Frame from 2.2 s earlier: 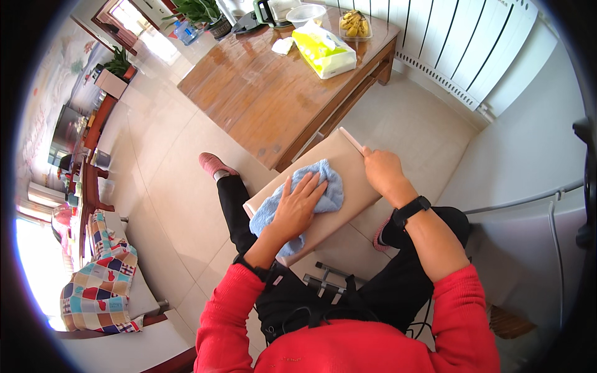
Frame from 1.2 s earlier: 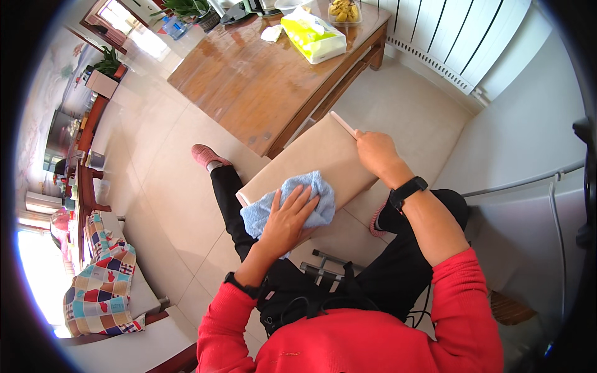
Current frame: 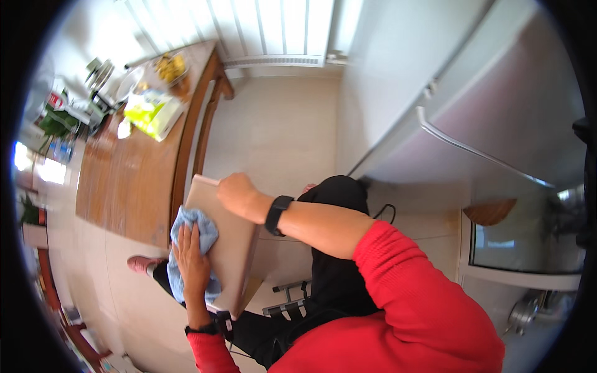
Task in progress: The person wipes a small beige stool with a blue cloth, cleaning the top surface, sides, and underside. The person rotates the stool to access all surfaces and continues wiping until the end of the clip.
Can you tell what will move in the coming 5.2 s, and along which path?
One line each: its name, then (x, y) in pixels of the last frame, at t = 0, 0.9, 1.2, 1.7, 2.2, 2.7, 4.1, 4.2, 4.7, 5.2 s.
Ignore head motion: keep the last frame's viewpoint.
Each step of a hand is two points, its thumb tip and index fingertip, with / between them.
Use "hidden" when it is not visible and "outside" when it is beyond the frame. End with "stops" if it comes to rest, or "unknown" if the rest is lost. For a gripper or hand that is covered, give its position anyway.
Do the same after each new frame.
blue cloth: (193, 247) (225, 280) (218, 254) (214, 233) (224, 282) (208, 275) (218, 292) (220, 285) (214, 235) (212, 262)
small beige and pink stool: (222, 244) (216, 237) (213, 236) (217, 238) (213, 236) (217, 239) (216, 235) stops
left hand: (196, 257)/(195, 226) (236, 289)/(232, 264) (234, 245)/(227, 221) (230, 223)/(227, 200) (241, 293)/(236, 267) (216, 287)/(209, 259) (234, 306)/(234, 282) (235, 297)/(234, 272) (247, 228)/(236, 204) (248, 263)/(234, 240)
right hand: (230, 199)/(230, 198) (237, 183)/(239, 180) (237, 184)/(240, 181) (240, 184)/(239, 180) (234, 184)/(238, 182) (238, 185)/(236, 183) (237, 181)/(236, 184) (237, 181)/(236, 184) (235, 181)/(238, 184) (241, 178)/(233, 178)

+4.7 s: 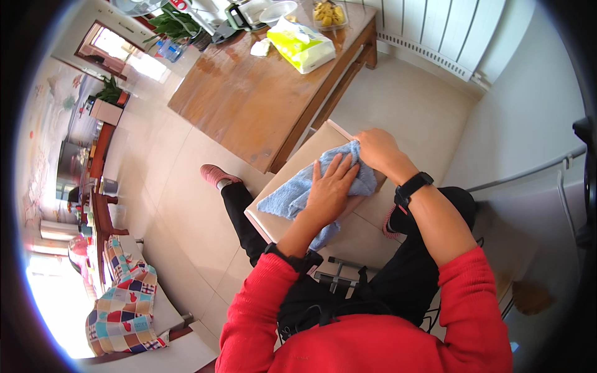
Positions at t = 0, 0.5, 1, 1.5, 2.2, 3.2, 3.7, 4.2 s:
blue cloth: (319, 183) (302, 206) (280, 229) (345, 163) (365, 162) (398, 174) (396, 173) (404, 178)
small beige and pink stool: (315, 185) (317, 181) (300, 201) (313, 195) (326, 205) (348, 215) (345, 217) (350, 218)
left hand: (354, 192)/(356, 165) (335, 224)/(336, 196) (279, 232)/(274, 207) (277, 211)/(251, 199) (280, 218)/(267, 209) (301, 205)/(299, 202) (299, 193)/(309, 198) (317, 193)/(316, 202)
right hand: (362, 144)/(361, 148) (370, 144)/(360, 140) (315, 210)/(304, 167) (357, 171)/(362, 137) (377, 175)/(378, 150) (408, 189)/(416, 167) (407, 187)/(416, 164) (415, 187)/(424, 170)

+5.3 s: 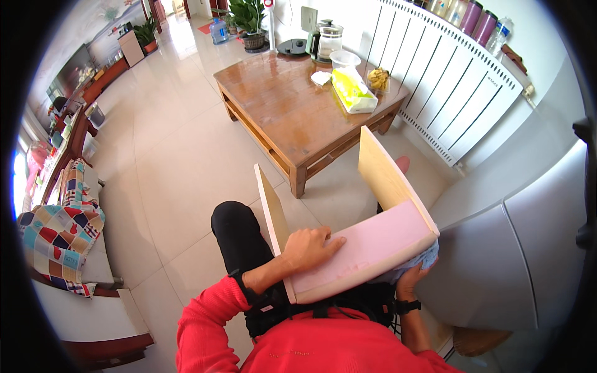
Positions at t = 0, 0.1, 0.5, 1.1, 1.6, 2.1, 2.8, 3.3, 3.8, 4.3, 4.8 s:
blue cloth: (418, 261) (423, 263) (424, 225) (432, 205) (407, 188) (419, 150) (333, 221) (380, 143) (326, 204) (372, 158) (366, 179)
small beige and pink stool: (359, 247) (360, 252) (350, 217) (366, 208) (338, 201) (343, 195) (352, 188) (329, 206) (332, 193) (335, 207) (335, 205)
left hand: (342, 240)/(324, 242) (346, 244)/(326, 245) (328, 208)/(305, 208) (353, 210)/(320, 205) (323, 203)/(295, 206) (320, 203)/(302, 199) (298, 285)/(283, 278) (300, 284)/(284, 277) (296, 284)/(288, 275) (298, 278)/(286, 276) (290, 277)/(283, 276)
right hand: (420, 260)/(433, 249) (423, 259)/(434, 250) (419, 223)/(429, 214) (424, 205)/(428, 199) (405, 186)/(412, 177) (419, 174)/(425, 156) (332, 256)/(328, 237) (378, 160)/(376, 147) (303, 238)/(294, 224) (369, 177)/(367, 163) (364, 199)/(362, 189)

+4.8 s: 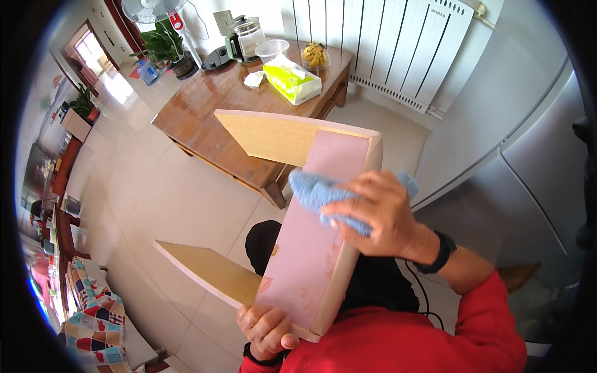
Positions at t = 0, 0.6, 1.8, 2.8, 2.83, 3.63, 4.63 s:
blue cloth: (331, 198) (333, 151) (333, 259) (311, 245) (309, 235) (298, 279) (305, 257)
small beige and pink stool: (310, 233) (308, 233) (293, 245) (305, 217) (307, 208) (313, 214) (295, 243)
left hand: (292, 329)/(287, 324) (291, 329)/(287, 323) (267, 321)/(243, 305) (288, 322)/(286, 310) (293, 322)/(289, 311) (301, 326)/(298, 317) (313, 317)/(292, 309)
right hand: (337, 221)/(331, 212) (336, 171)/(328, 159) (328, 322)/(322, 319) (319, 289)/(307, 278) (322, 273)/(311, 260) (307, 312)/(295, 301) (324, 273)/(310, 256)

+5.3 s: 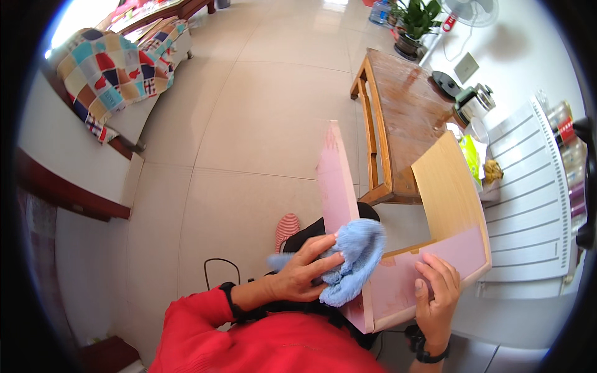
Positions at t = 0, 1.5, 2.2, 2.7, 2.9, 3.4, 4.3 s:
blue cloth: (353, 259) (348, 162) (366, 245) (323, 131) (349, 160) (369, 296) (462, 294)
small beige and pink stool: (410, 270) (408, 271) (413, 266) (410, 268) (410, 268) (419, 258) (497, 254)
left hand: (332, 276)/(340, 253) (340, 174)/(345, 148) (343, 255)/(361, 227) (326, 131)/(329, 114) (333, 180)/(339, 150) (342, 295)/(359, 284) (432, 324)/(467, 260)
right hand: (417, 280)/(420, 268) (423, 279)/(418, 266) (424, 282)/(418, 268) (424, 281)/(417, 269) (425, 283)/(417, 270) (426, 283)/(418, 271) (454, 305)/(483, 279)

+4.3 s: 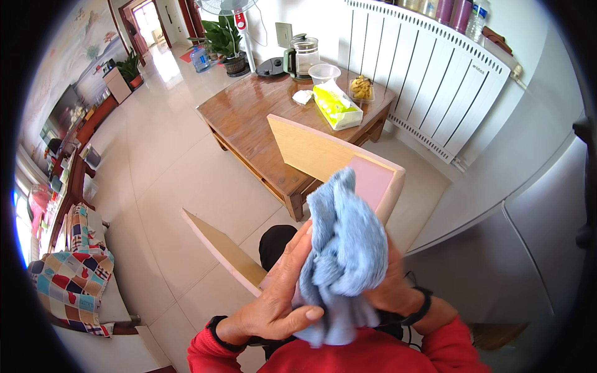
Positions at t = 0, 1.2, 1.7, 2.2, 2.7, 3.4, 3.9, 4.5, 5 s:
blue cloth: (340, 254) (383, 162) (385, 176) (412, 212) (454, 255) (411, 283) (395, 236) (421, 244) (414, 244)
small beige and pink stool: (350, 182) (338, 223) (328, 239) (346, 264) (373, 278) (357, 280) (365, 246) (362, 247) (350, 243)
left hand: (320, 306)/(311, 225) (312, 277)/(315, 242) (289, 281)/(275, 239) (316, 292)/(301, 259) (342, 296)/(337, 261) (352, 275)/(360, 262) (356, 266)/(365, 256) (342, 262)/(353, 261) (322, 256)/(327, 272)
right hand: (347, 266)/(359, 216) (385, 151)/(381, 153) (384, 177)/(379, 175) (416, 224)/(411, 215) (451, 270)/(455, 251) (400, 318)/(418, 294) (399, 253)/(402, 231) (422, 233)/(415, 228) (412, 230)/(408, 222)

